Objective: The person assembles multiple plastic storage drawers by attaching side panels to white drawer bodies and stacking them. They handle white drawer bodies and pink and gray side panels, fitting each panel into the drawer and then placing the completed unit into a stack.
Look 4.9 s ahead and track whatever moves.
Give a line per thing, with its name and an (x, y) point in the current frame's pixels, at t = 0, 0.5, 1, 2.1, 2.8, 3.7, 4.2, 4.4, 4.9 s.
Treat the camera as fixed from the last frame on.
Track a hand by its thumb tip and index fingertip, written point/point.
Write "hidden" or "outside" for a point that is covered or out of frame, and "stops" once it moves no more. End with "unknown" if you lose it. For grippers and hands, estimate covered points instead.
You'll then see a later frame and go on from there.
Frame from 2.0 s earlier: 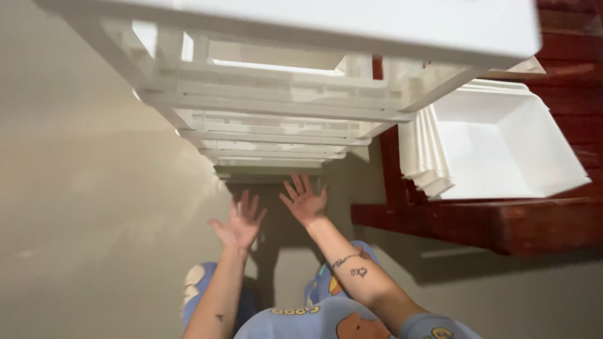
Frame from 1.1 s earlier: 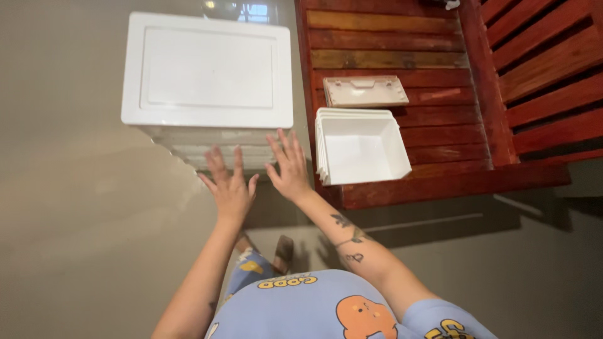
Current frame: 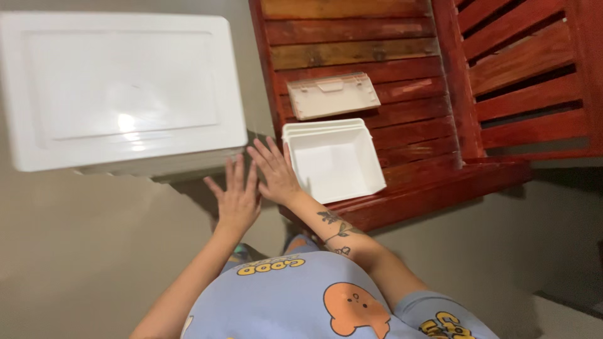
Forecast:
pale pink drawer front panel: (334, 97) (334, 97) (334, 97) (278, 187) (256, 255) (203, 330) outside outside (91, 320)
white plastic drawer body: (335, 164) (335, 164) (335, 164) (335, 164) (313, 164) (244, 273) (227, 291) (213, 276) (161, 256)
left hand: (258, 192)/(252, 163) (324, 191)/(316, 167) (324, 172)/(311, 161) (252, 205)/(273, 202) (234, 263)/(237, 266) (249, 308)/(239, 313) outside outside (74, 321)/(83, 279)
right hand: (258, 179)/(250, 148) (332, 168)/(327, 153) (324, 133)/(322, 123) (307, 187)/(301, 186) (279, 183)/(277, 188) (177, 309)/(165, 313) (83, 336)/outside (70, 303)/(31, 319) outside

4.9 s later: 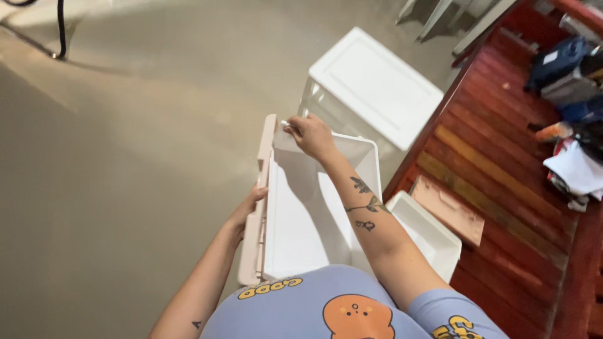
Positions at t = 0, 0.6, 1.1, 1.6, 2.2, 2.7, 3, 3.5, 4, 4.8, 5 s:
pale pink drawer front panel: (257, 202) (270, 146) (286, 111) (275, 88) (280, 78) (304, 92) (316, 87) (312, 74) (324, 72) stops
white plastic drawer body: (320, 207) (350, 156) (365, 131) (357, 108) (385, 106) (385, 106) (385, 106) (369, 97) stops
left hand: (267, 189)/(271, 181) (268, 123)/(281, 135) (279, 87)/(297, 99) (265, 64)/(286, 72) (255, 90)/(281, 93) (282, 85)/(288, 100) (305, 83)/(313, 104) (301, 80)/(309, 84) (315, 81)/(324, 64) (316, 80)/(324, 71) (317, 83)/(323, 70)
right hand: (286, 128)/(289, 125) (334, 73)/(336, 70) (363, 52)/(363, 44) (305, 132)/(306, 119) (311, 78)/(320, 59) (319, 65)/(303, 54) (325, 55)/(318, 44) (318, 131)/(309, 120) (309, 126)/(302, 116) stops

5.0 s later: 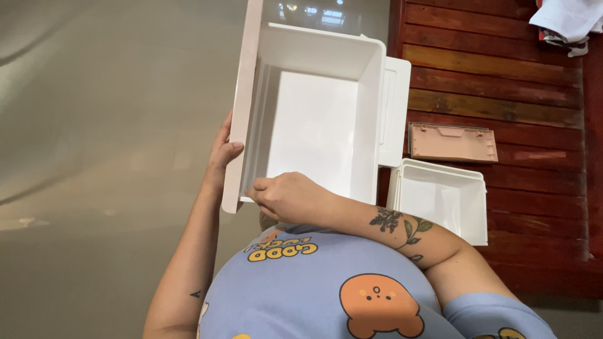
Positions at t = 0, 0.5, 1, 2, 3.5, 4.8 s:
pale pink drawer front panel: (243, 102) (242, 115) (251, 123) (242, 123) (247, 125) (246, 115)
white plastic drawer body: (314, 120) (314, 131) (315, 133) (308, 133) (310, 134) (310, 126)
left hand: (239, 147)/(237, 109) (239, 148)/(243, 118) (249, 152)/(239, 119) (238, 155)/(239, 121) (246, 158)/(234, 123) (243, 142)/(239, 116)
right hand: (263, 206)/(250, 195) (289, 62)/(289, 40) (302, 46)/(289, 38) (304, 44)/(286, 34) (298, 38)/(287, 38) (292, 29)/(295, 32)

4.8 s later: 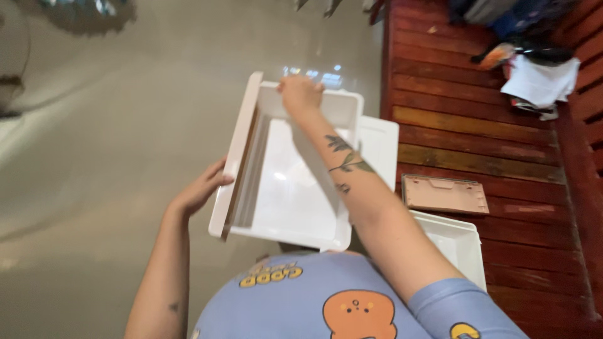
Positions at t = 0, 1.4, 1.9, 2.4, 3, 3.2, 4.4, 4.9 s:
pale pink drawer front panel: (236, 155) (232, 144) (236, 149) (211, 70) (235, 131) (241, 127) (238, 116) (245, 115)
white plastic drawer body: (297, 168) (288, 153) (293, 161) (275, 104) (299, 134) (301, 137) (294, 122) (302, 125)
left hand: (232, 178)/(231, 157) (221, 162)/(238, 161) (229, 162)/(232, 143) (196, 114)/(197, 95) (220, 143)/(244, 142) (238, 149)/(247, 144) (238, 145)/(244, 133) (263, 185)/(236, 159)
right hand: (280, 86)/(283, 88) (241, 228)/(235, 223) (309, 96)/(308, 79) (317, 43)/(320, 39) (309, 203)/(301, 204) (294, 210)/(300, 214) (270, 193)/(251, 172) (264, 173)/(251, 160)

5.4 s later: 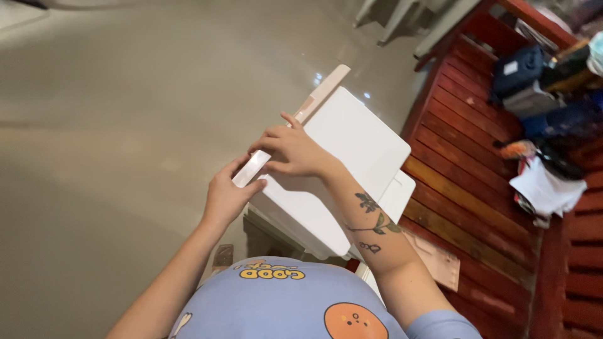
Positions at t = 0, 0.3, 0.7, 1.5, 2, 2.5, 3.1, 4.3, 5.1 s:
pale pink drawer front panel: (294, 122) (296, 123) (299, 126) (291, 154) (282, 176) (281, 181) (278, 182) (307, 159) (247, 261)
white plastic drawer body: (334, 169) (339, 172) (342, 174) (334, 192) (334, 199) (333, 201) (330, 202) (349, 189) (265, 225)
left hand: (264, 182)/(249, 156) (270, 181)/(258, 161) (271, 180)/(259, 164) (325, 147)/(313, 121) (331, 133)/(321, 107) (327, 129)/(321, 106) (325, 132)/(322, 114) (262, 166)/(274, 186) (206, 221)/(217, 208)
right hand: (266, 167)/(252, 152) (267, 173)/(264, 157) (272, 185)/(267, 160) (349, 89)/(338, 83) (331, 95)/(323, 96) (328, 102)/(324, 94) (330, 119)/(325, 98) (389, 96)/(399, 84) (311, 260)/(315, 255)

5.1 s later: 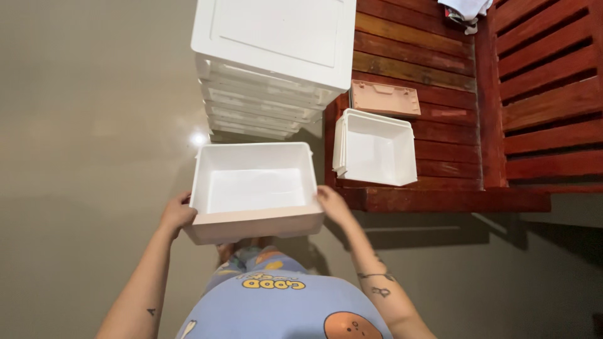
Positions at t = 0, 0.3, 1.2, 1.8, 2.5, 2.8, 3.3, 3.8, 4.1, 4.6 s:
pale pink drawer front panel: (256, 226) (252, 227) (250, 207) (252, 196) (253, 195) (246, 192) (253, 161) (262, 145) stops
white plastic drawer body: (254, 186) (250, 185) (248, 173) (252, 163) (249, 169) (249, 165) hidden hidden hidden hidden
left hand: (194, 213)/(195, 193) (199, 211)/(194, 193) (209, 190)/(208, 171) (216, 178)/(215, 156) (227, 173)/(207, 164) (209, 188)/(222, 188) (217, 167)/(238, 159) (234, 169)/(254, 168) (291, 168)/(304, 173) (357, 184)/(360, 190)
right hand: (315, 195)/(316, 187) (307, 204)/(305, 188) (290, 188)/(289, 177) (286, 181)/(289, 169) (287, 170)/(289, 168) (296, 169)/(294, 174) (288, 167)/(273, 159) (294, 165)/(274, 161) (343, 178)/(324, 172) (393, 189)/(386, 184)

